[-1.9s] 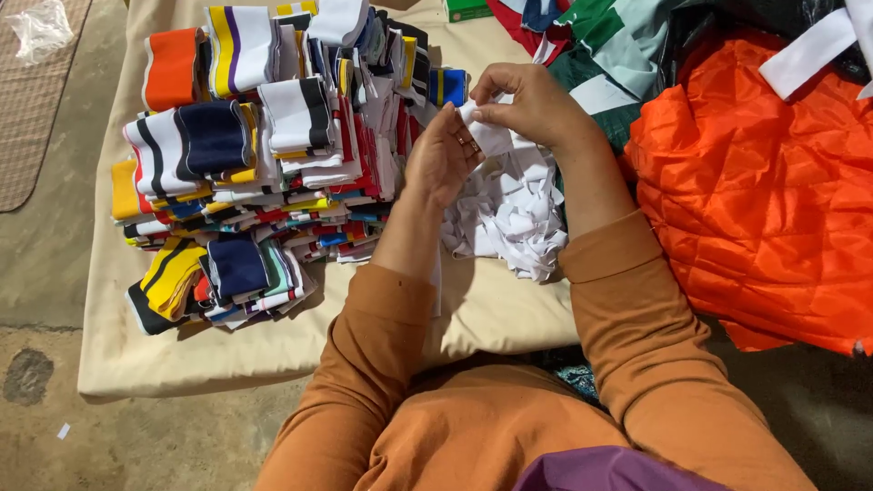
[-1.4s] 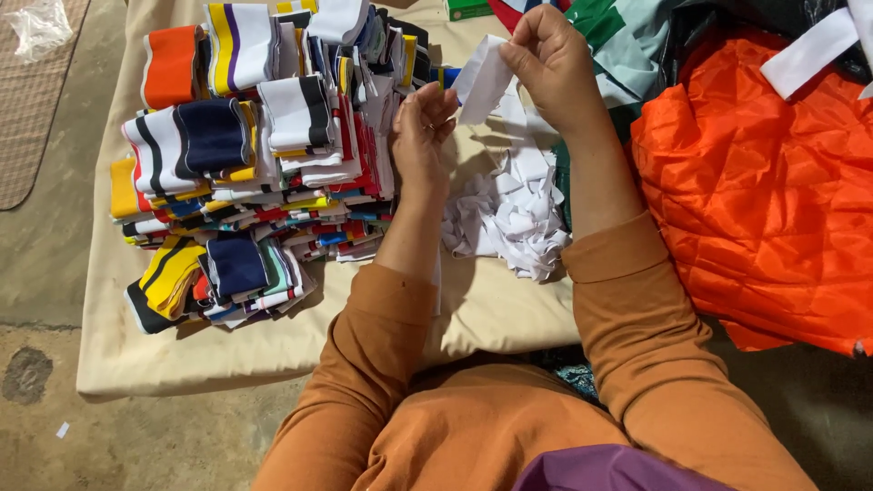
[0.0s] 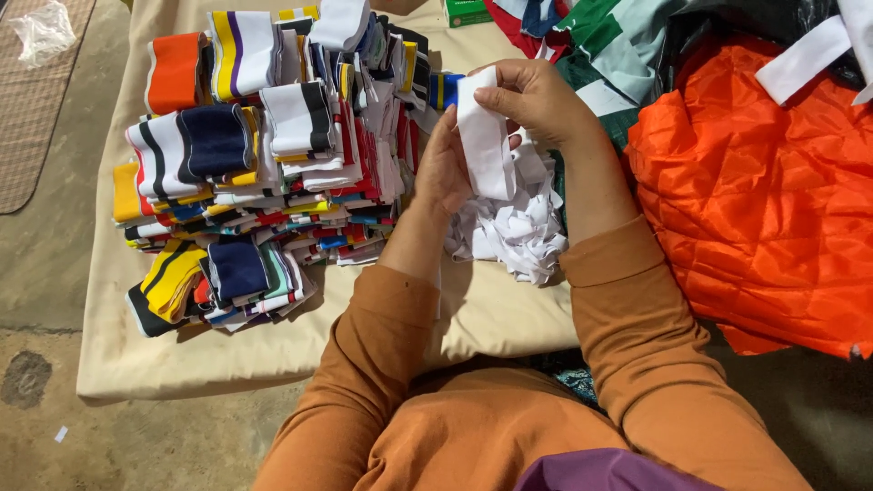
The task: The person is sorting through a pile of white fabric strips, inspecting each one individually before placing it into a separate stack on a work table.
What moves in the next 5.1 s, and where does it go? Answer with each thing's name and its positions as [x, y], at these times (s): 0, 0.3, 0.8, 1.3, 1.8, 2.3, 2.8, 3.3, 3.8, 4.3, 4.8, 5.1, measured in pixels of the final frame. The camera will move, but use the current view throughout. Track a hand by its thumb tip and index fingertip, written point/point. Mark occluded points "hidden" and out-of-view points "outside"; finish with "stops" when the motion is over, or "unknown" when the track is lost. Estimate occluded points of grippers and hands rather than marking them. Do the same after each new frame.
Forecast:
white fabric strip: [484, 134] [480, 118] [483, 117] [484, 116] [482, 93] [478, 137] [473, 128] [480, 119] [469, 128] [468, 115] [488, 91] [491, 84]
left hand: [455, 103]/[491, 99] [475, 120]/[479, 99] [465, 120]/[479, 92] [474, 119]/[458, 78] [495, 124]/[507, 118] [459, 116]/[479, 112] [461, 119]/[470, 86] [483, 120]/[477, 86] [460, 121]/[482, 121] [469, 125]/[462, 94] [496, 146]/[469, 110] [496, 156]/[507, 134]
right hand: [477, 94]/[471, 94] [482, 105]/[475, 79] [479, 92]/[483, 90] [476, 82]/[468, 80] [476, 67]/[473, 59] [480, 125]/[470, 118] [486, 106]/[471, 95] [476, 97]/[481, 98] [484, 143]/[469, 136] [488, 99]/[475, 89] [493, 79]/[494, 89] [496, 72]/[493, 78]

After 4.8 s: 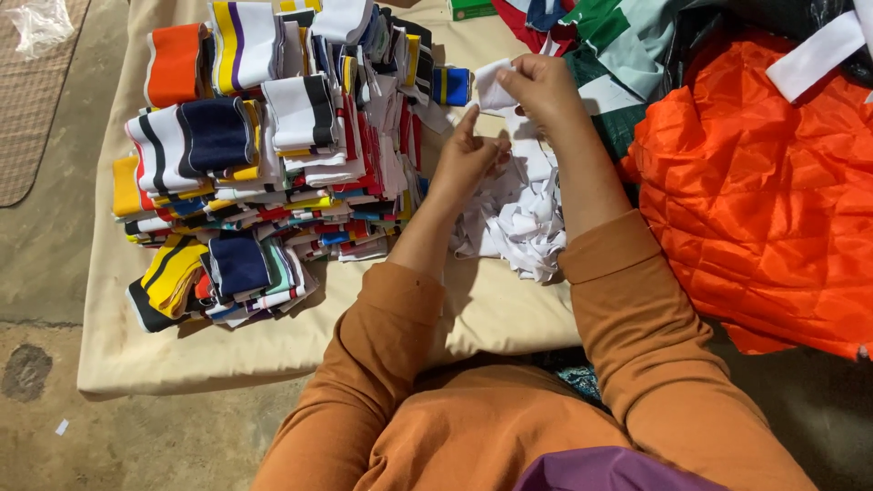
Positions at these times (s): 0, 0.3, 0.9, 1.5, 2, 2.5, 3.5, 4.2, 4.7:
white fabric strip: [494, 86] [496, 80] [455, 74] [452, 86] stops
left hand: [500, 142]/[473, 106] [500, 152]/[512, 130] [489, 154]/[459, 102] [485, 158]/[457, 103] [481, 154]/[443, 110] [482, 150]/[442, 112] [533, 176]/[528, 139] [523, 152]/[524, 162] [535, 194]/[530, 207]
right hand: [498, 74]/[499, 84] [501, 67]/[498, 73] [464, 67]/[465, 68] [462, 88]/[454, 73] [531, 89]/[514, 91] [496, 107]/[505, 108] [542, 115]/[547, 106] [523, 141]/[526, 142] [518, 133]/[526, 133]

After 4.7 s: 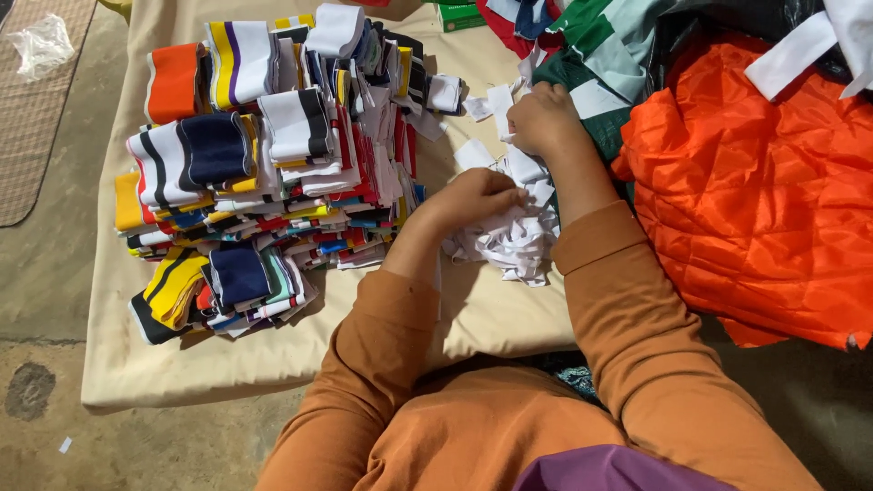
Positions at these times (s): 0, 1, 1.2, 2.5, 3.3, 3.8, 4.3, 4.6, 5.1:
long white fabric strip: [503, 115] [478, 120] [465, 121] [448, 115] [521, 72] [487, 90] [462, 111] [478, 109] [462, 101]
left hand: [525, 193]/[522, 207] [468, 116]/[481, 102] [449, 106]/[458, 88] [446, 110]/[447, 87] [482, 154]/[491, 164] [488, 128]/[487, 147] [442, 104]/[464, 117] [434, 109]/[439, 70] [479, 123]/[499, 114]
right hand: [508, 135]/[517, 135] [495, 46]/[501, 30] [471, 151]/[463, 133] [477, 101]/[472, 105] [569, 2]/outside [502, 37]/[493, 48] [466, 107]/[469, 103] [478, 89]/[469, 86] [471, 87]/[458, 81]

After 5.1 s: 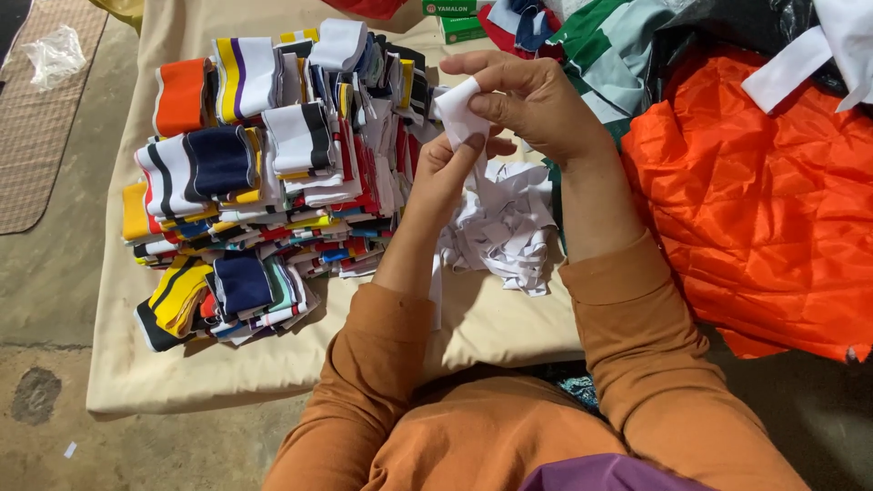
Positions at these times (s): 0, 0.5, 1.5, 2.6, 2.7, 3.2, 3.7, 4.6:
long white fabric strip: [461, 116] [525, 79] [445, 126] [463, 119] [481, 89] [475, 146] [449, 144] [507, 114]
left hand: [479, 135]/[499, 127] [470, 137]/[487, 136] [448, 117]/[461, 91] [406, 112]/[418, 88] [427, 119]/[467, 118] [420, 116]/[484, 119] [418, 114]/[437, 84] [469, 129]/[472, 107]
right hand: [471, 102]/[458, 96] [594, 34]/[588, 15] [456, 133]/[452, 137] [499, 102]/[496, 106] [528, 45]/[513, 63] [456, 111]/[448, 121] [453, 152]/[459, 149] [511, 70]/[512, 89]

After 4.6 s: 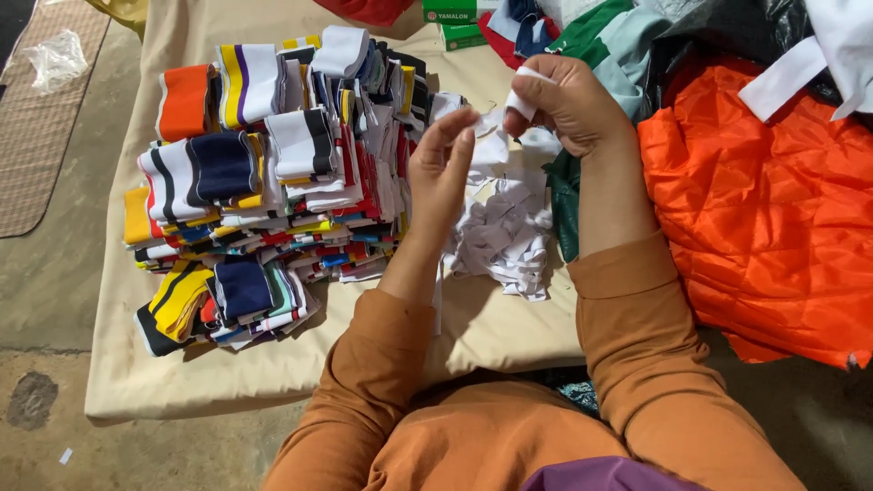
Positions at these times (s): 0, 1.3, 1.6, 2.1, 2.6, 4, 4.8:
long white fabric strip: [507, 120] [475, 151] [476, 153] [501, 136] [512, 117] [478, 153] [478, 148]
left hand: [470, 134]/[473, 113] [464, 154]/[465, 151] [480, 155]/[485, 152] [495, 186]/[531, 174] [486, 198]/[516, 192] [472, 133]/[494, 143] [457, 128]/[465, 94]
right hand: [512, 77]/[513, 95] [472, 129]/[476, 122] [468, 148]/[463, 138] [521, 50]/[528, 57] [576, 24]/[570, 19] [472, 130]/[480, 121] [470, 130]/[457, 123]

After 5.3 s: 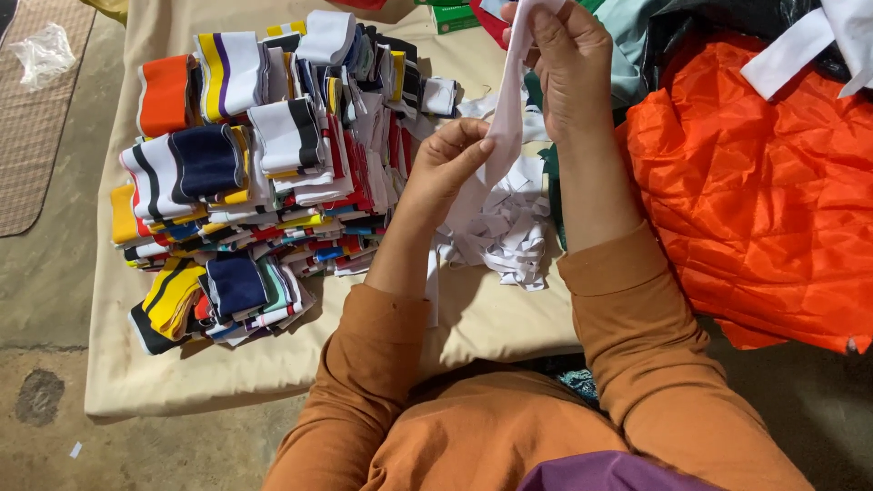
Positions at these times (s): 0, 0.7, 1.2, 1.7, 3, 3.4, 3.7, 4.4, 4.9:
long white fabric strip: [505, 116] [498, 71] [488, 78] [489, 87] [464, 114] [473, 90] [480, 84] [501, 115] [477, 137]
left hand: [491, 144]/[493, 136] [440, 128]/[437, 115] [348, 125]/[326, 67] [387, 122]/[358, 71] [434, 114]/[410, 71] [490, 145]/[491, 166] [483, 149]/[464, 166] [505, 163]/[501, 132] [463, 126]/[471, 118]
right hand: [536, 14]/outside [594, 5]/outside [608, 11]/outside [597, 22]/[597, 20] [463, 103]/[461, 95] [471, 92]/[458, 72] [484, 110]/[465, 88] [491, 50]/[475, 76] [471, 78]/[472, 55]

